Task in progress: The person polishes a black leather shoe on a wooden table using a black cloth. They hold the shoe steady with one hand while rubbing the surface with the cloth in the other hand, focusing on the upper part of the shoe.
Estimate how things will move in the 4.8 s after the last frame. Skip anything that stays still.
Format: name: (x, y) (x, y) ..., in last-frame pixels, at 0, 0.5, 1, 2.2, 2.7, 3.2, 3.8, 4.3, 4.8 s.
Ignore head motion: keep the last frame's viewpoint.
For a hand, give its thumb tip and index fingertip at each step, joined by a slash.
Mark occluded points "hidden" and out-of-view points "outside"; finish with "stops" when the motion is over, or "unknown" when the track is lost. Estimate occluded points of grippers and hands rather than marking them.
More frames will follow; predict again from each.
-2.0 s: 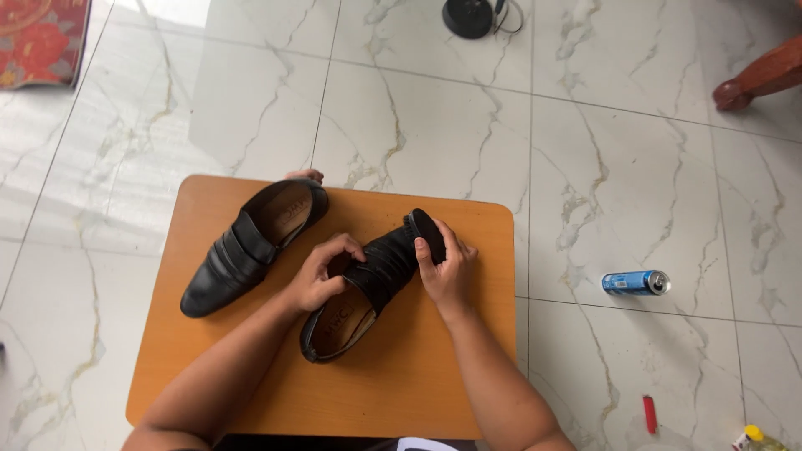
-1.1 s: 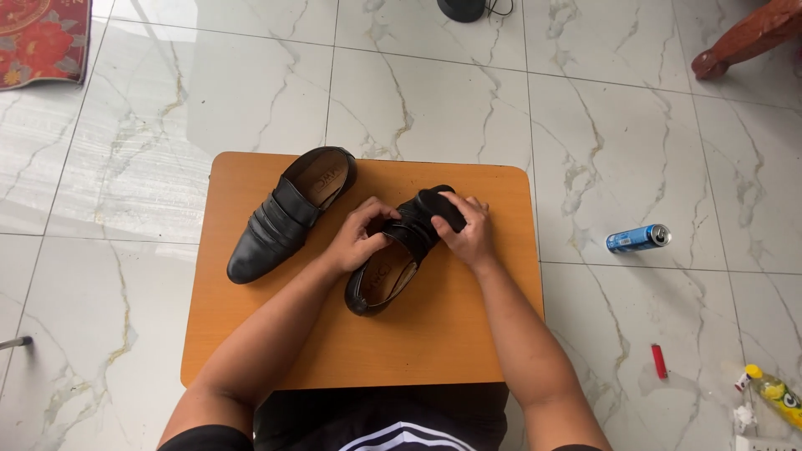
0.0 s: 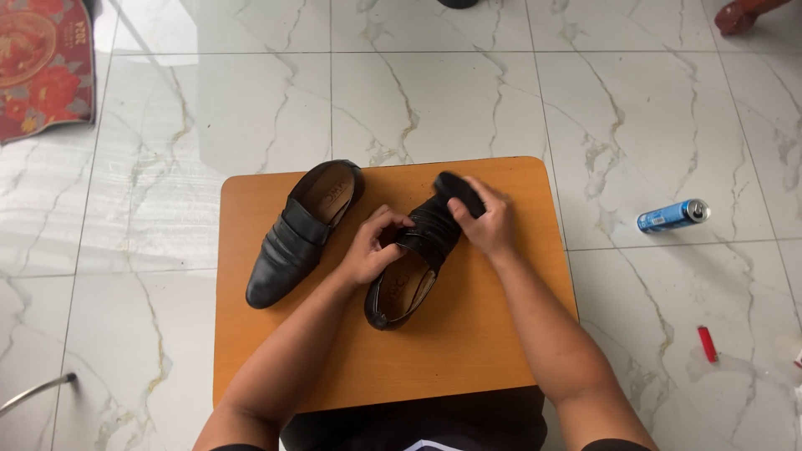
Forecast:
black oval shoe brush: (459, 195) (466, 189) (452, 212) (467, 192) (448, 217) (466, 191) (458, 207) (456, 208) (460, 200)
right hand: (444, 203)/(458, 180) (458, 195)/(471, 178) (437, 224)/(448, 192) (456, 198)/(470, 175) (438, 233)/(448, 199) (459, 198)/(469, 178) (448, 215)/(456, 191) (448, 218)/(455, 190) (454, 206)/(459, 189)

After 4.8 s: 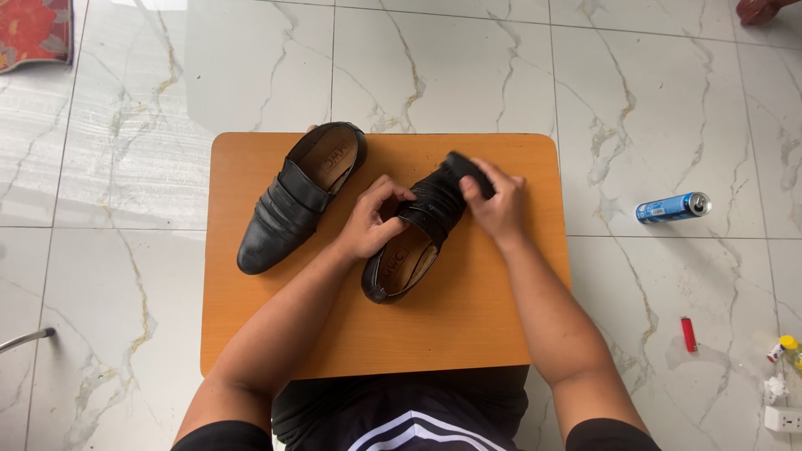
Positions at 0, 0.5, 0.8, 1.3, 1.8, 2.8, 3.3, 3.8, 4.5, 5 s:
black oval shoe brush: (469, 175) (460, 189) (478, 177) (476, 176) (476, 176) (475, 178) (465, 193) (481, 176) (473, 189) (458, 201)
right hand: (462, 181)/(468, 164) (450, 203)/(459, 169) (466, 185)/(481, 158) (464, 184)/(482, 158) (465, 183)/(480, 159) (463, 185)/(479, 162) (454, 204)/(466, 174) (473, 183)/(483, 162) (464, 197)/(470, 173) (448, 214)/(458, 180)

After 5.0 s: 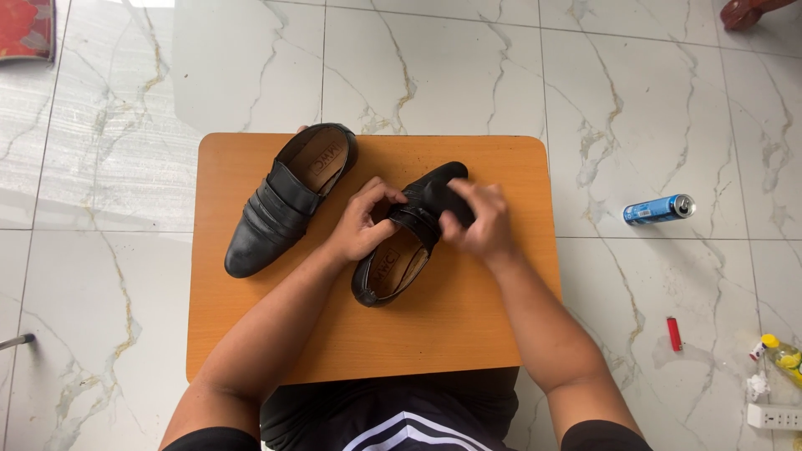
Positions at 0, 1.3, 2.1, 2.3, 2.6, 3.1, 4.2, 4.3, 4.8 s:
black leather loafer: (407, 233) (409, 241) (415, 214) (414, 206) (413, 210) (394, 184) (421, 230) (423, 244) (431, 259)
black oval shoe brush: (449, 204) (454, 193) (470, 192) (441, 213) (445, 211) (397, 273) (481, 194) (452, 180) (507, 176)
left hand: (394, 224)/(404, 202) (399, 227)/(404, 213) (388, 204)/(397, 187) (386, 206)/(391, 190) (385, 207)/(384, 204) (362, 191)/(372, 180) (418, 243)/(426, 217) (419, 241)/(420, 238) (418, 236)/(413, 231)
right hand: (438, 217)/(448, 183) (442, 205)/(458, 173) (464, 208)/(479, 167) (430, 233)/(448, 186) (436, 233)/(451, 185) (391, 290)/(390, 256) (491, 210)/(474, 176) (490, 205)/(464, 179) (534, 175)/(482, 165)

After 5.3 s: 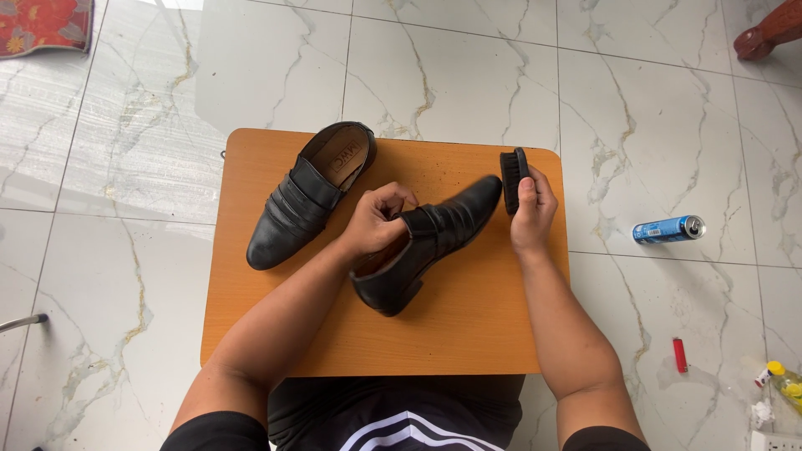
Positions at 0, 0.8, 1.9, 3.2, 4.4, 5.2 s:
black oval shoe brush: (515, 180) (488, 180) (485, 178) (473, 195) stops
left hand: (415, 217)/(413, 205) (427, 235)/(446, 222) (417, 238)/(436, 218) stops
right hand: (529, 176)/(516, 169) (478, 185)/(493, 164) (481, 180)/(487, 162) (461, 203)/(470, 175) (458, 211)/(463, 180) (456, 211)/(468, 176)

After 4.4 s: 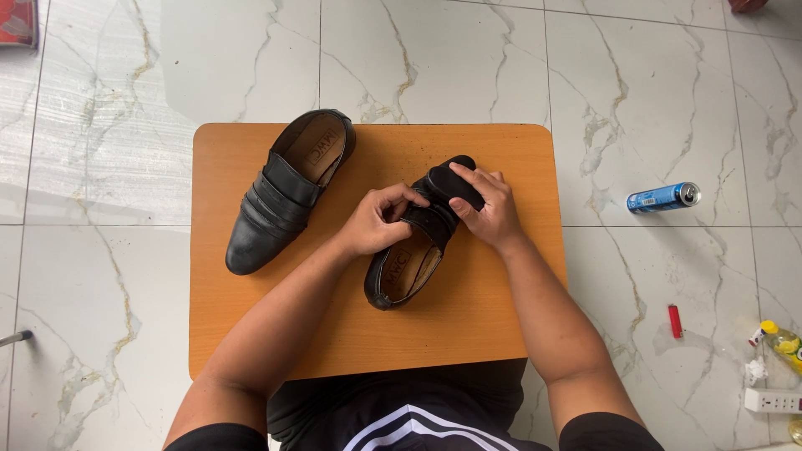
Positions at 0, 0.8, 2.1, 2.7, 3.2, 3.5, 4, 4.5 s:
black oval shoe brush: (456, 188) (459, 188) (464, 187) (472, 174) (461, 189) (468, 182) (464, 189) (467, 177)
right hand: (448, 201)/(452, 167) (445, 201)/(456, 164) (453, 198)/(458, 164) (462, 184)/(472, 153) (451, 203)/(457, 170) (458, 190)/(465, 161) (452, 202)/(458, 169) (455, 188)/(464, 156)

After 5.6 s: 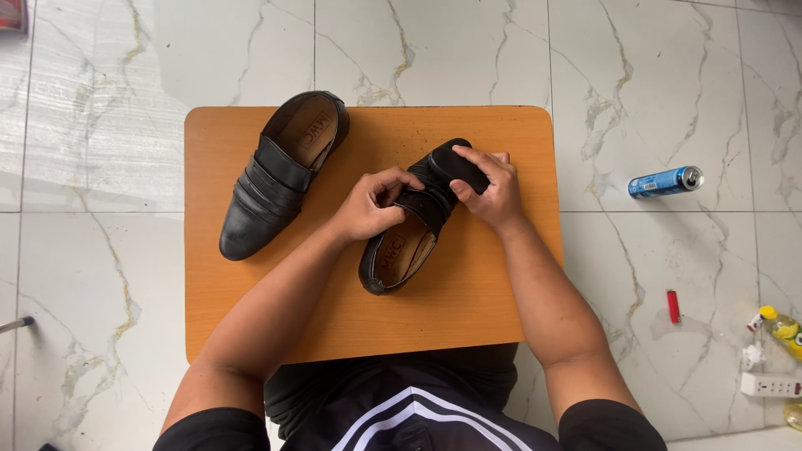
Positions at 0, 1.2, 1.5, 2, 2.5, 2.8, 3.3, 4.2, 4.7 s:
black oval shoe brush: (459, 169) (453, 177) (458, 168) (450, 175) (464, 155) (452, 175) (467, 148) (444, 186) (456, 162)
right hand: (448, 185)/(454, 149) (444, 193)/(447, 156) (453, 178)/(454, 148) (442, 189)/(446, 156) (460, 158)/(460, 138) (444, 187)/(443, 157) (460, 153)/(464, 131) (438, 206)/(441, 167) (448, 167)/(457, 140)

